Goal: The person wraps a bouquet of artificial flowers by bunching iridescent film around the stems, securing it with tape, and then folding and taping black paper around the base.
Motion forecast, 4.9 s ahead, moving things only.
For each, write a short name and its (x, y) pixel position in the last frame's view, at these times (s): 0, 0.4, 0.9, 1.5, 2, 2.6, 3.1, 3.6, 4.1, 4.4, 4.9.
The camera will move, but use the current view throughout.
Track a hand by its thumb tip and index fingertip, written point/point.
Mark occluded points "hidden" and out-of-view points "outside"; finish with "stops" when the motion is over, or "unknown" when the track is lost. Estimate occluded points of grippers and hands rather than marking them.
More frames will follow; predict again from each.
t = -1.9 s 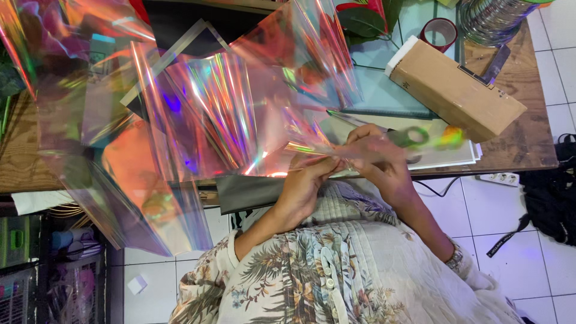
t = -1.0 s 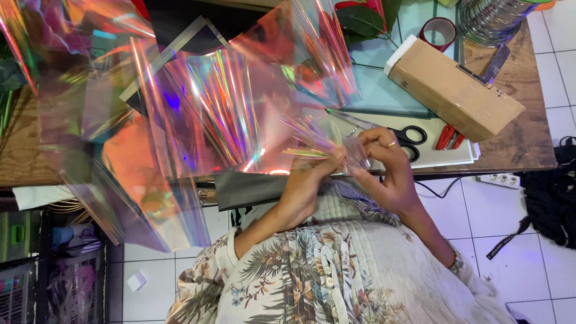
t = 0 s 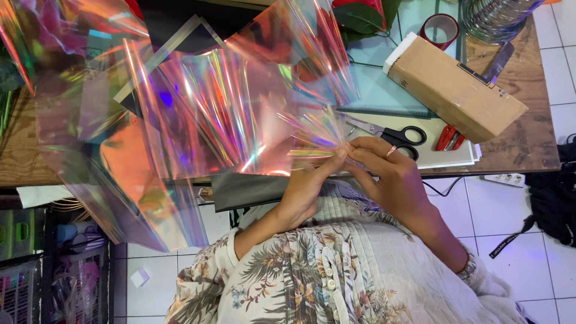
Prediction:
small iridescent film fan: (317, 137) (369, 73) (391, 16) (426, 22) (364, 54) (347, 58) (336, 61) (304, 80) (319, 91) (285, 101) (235, 99)
red flower bouquet with cardboard base: (420, 61) (420, 61) (420, 61) (412, 59) (363, 76) (356, 78) (345, 74) (323, 84) (326, 101) (300, 102) (251, 98)
red utility knife: (453, 135) (453, 135) (453, 135) (453, 135) (453, 135) (453, 135) (453, 135) (489, 81) (491, 72) (492, 65) (492, 65)
left hand: (351, 149)/(347, 142) (412, 77)/(391, 83) (421, 41)/(418, 52) (463, 53)/(460, 58) (397, 80)/(396, 74) (375, 75)/(381, 63) (359, 76)/(351, 73) (333, 96)/(329, 96) (339, 112)/(339, 108) (313, 108)/(315, 104) (260, 104)/(262, 100)
right hand: (343, 163)/(345, 153) (405, 85)/(409, 91) (426, 40)/(425, 40) (463, 49)/(461, 69) (398, 83)/(397, 82) (384, 76)/(376, 77) (419, 61)/(415, 32) (456, 97)/(468, 92) (382, 80)/(376, 50) (279, 57)/(293, 54) (285, 28)/(261, 6)

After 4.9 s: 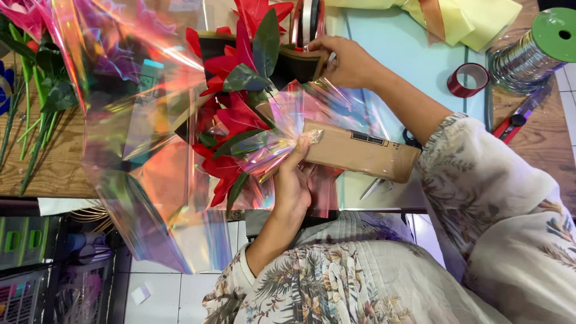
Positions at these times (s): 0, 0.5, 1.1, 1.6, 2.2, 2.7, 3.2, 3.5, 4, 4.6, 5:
small iridescent film fan: (279, 133) (276, 134) (324, 121) (366, 118) (370, 123) (363, 122) (358, 103) (360, 129) (354, 146) (355, 140) (345, 131)
red flower bouquet with cardboard base: (292, 133) (292, 134) (339, 129) (375, 124) (384, 123) (387, 125) (386, 119) (380, 147) (373, 156) (372, 152) (368, 131)
red tape dispenser: (308, 25) (314, 37) (425, 49) (429, 67) stops
left hand: (304, 140)/(302, 135) (302, 143)/(298, 137) (352, 142)/(350, 136) (391, 135)/(381, 129) (401, 130)/(395, 140) (398, 133)/(391, 144) (393, 112)/(387, 126) (386, 158)/(379, 155) (371, 175)/(368, 172) (373, 162)/(370, 159) (372, 150)/(369, 149)
right hand: (329, 72)/(307, 52) (323, 52)/(320, 36) (449, 63)/(449, 45) (423, 63)/(420, 74) (394, 168)/(392, 170) (390, 158)/(389, 161) (416, 110)/(412, 89) (412, 98)/(413, 79) (411, 96)/(416, 84) (410, 99)/(409, 91) (379, 131)/(389, 112)

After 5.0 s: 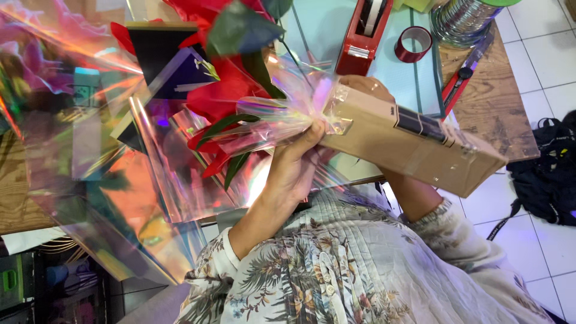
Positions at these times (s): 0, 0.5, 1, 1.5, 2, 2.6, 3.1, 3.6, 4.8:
small iridescent film fan: (292, 110) (305, 111) (320, 111) (150, 67) (142, 82) (254, 113) (264, 118) (264, 120) (253, 122)
red flower bouquet with cardboard base: (315, 106) (323, 104) (326, 103) (184, 74) (173, 86) (269, 122) (267, 115) (272, 119) (262, 121)
iridescent film sheet: (310, 78) (310, 78) (310, 78) (310, 78) (300, 136) (409, 128) stops
left hand: (321, 125)/(320, 124) (342, 118)/(336, 113) (352, 120)/(338, 122) (201, 76)/(192, 71) (190, 91)/(178, 81) (287, 127)/(288, 128) (301, 128)/(304, 132) (311, 118)/(309, 129) (306, 126)/(303, 118)
right hand: (332, 106)/(338, 84) (322, 146)/(326, 128) (364, 142)/(333, 137) (327, 189)/(318, 165) (326, 158)/(335, 153) (436, 58)/(441, 43) (286, 130)/(293, 114) (291, 116)/(292, 117) (265, 154)/(269, 149)

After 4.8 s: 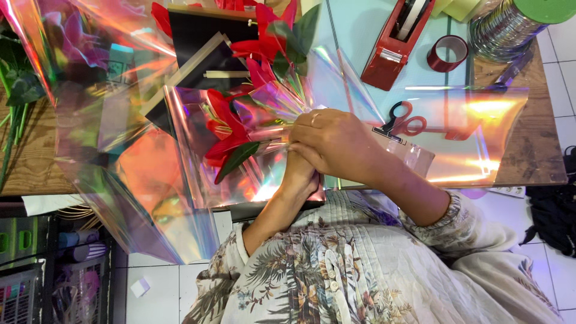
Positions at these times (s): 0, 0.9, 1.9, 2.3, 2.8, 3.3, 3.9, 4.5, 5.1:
small iridescent film fan: (281, 112) (316, 108) (337, 118) (335, 114) (316, 92) (297, 88) (271, 113) (270, 115) (263, 117)
red flower bouquet with cardboard base: (288, 112) (325, 116) (362, 131) (358, 132) (348, 112) (325, 110) (301, 128) (301, 126) (294, 104)
left hand: (332, 123)/(329, 114) (346, 124)/(342, 108) (368, 129)/(383, 148) (362, 134)/(374, 144) (351, 108)/(361, 111) (324, 110)/(331, 108) (299, 135)/(310, 139) (300, 143)/(304, 150) (310, 127)/(314, 131)
right hand: (290, 145)/(294, 141) (400, 30)/(403, 48) (350, 190)/(351, 197) (353, 165)/(370, 182) (363, 145)/(367, 150) (415, 47)/(374, 63) (372, 72)/(369, 73) (342, 78)/(342, 80) (313, 134)/(316, 137)

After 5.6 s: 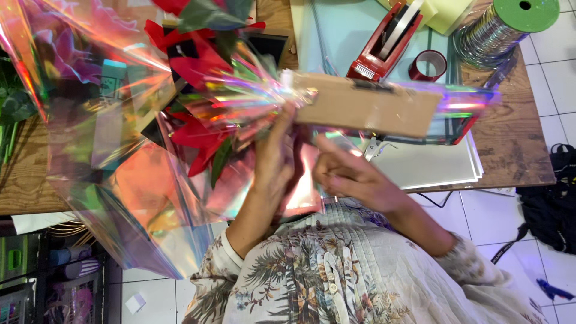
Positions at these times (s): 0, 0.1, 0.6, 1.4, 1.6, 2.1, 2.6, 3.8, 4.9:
small iridescent film fan: (252, 95) (240, 88) (226, 84) (263, 93) (270, 100) stops
red flower bouquet with cardboard base: (279, 92) (272, 89) (256, 90) (277, 107) (286, 110) stops
iridescent film sheet: (450, 101) (450, 101) (435, 81) (469, 93) (437, 109) (380, 123) (393, 139) (373, 125) (481, 132)
left hand: (290, 102)/(301, 105) (279, 97)/(285, 99) (261, 97)/(264, 94) (278, 115)/(279, 109) (278, 142)/(264, 127) (329, 170)/(307, 133) (306, 154)/(311, 135) (324, 113)/(323, 108) (361, 137)/(361, 135)
right hand: (327, 181)/(315, 133) (378, 194)/(383, 128) (467, 80)/(457, 77) (516, 77)/(470, 59) (493, 79)/(448, 66) (445, 107)/(401, 139) (370, 176)/(367, 159) (369, 167)/(358, 159) (370, 142)/(390, 121)

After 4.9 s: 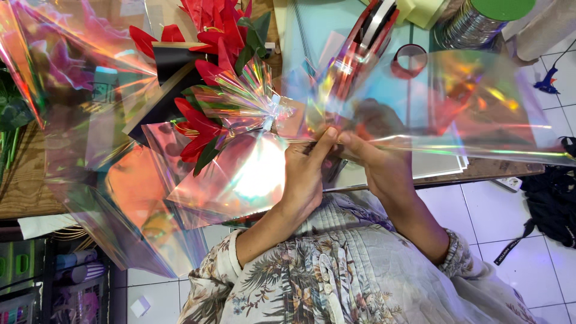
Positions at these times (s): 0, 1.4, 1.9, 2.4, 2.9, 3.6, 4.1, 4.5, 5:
iridescent film sheet: (423, 112) (371, 167) (373, 119) (337, 120) (348, 106) (333, 133) (340, 134) (339, 132) (331, 129)
left hand: (334, 129)/(335, 127) (353, 152)/(344, 157) (347, 139)/(339, 136) (344, 139)/(337, 136) (346, 134)/(338, 135) (343, 139)/(341, 140) (351, 152)/(343, 140) (341, 147)/(342, 139) (358, 156)/(350, 149)
right hand: (340, 133)/(360, 111) (354, 133)/(362, 122) (344, 138)/(355, 130) (348, 145)/(350, 143) (352, 135)/(357, 121) (341, 150)/(355, 118) (382, 95)/(372, 120) (442, 113)/(419, 84) (353, 128)/(363, 127)

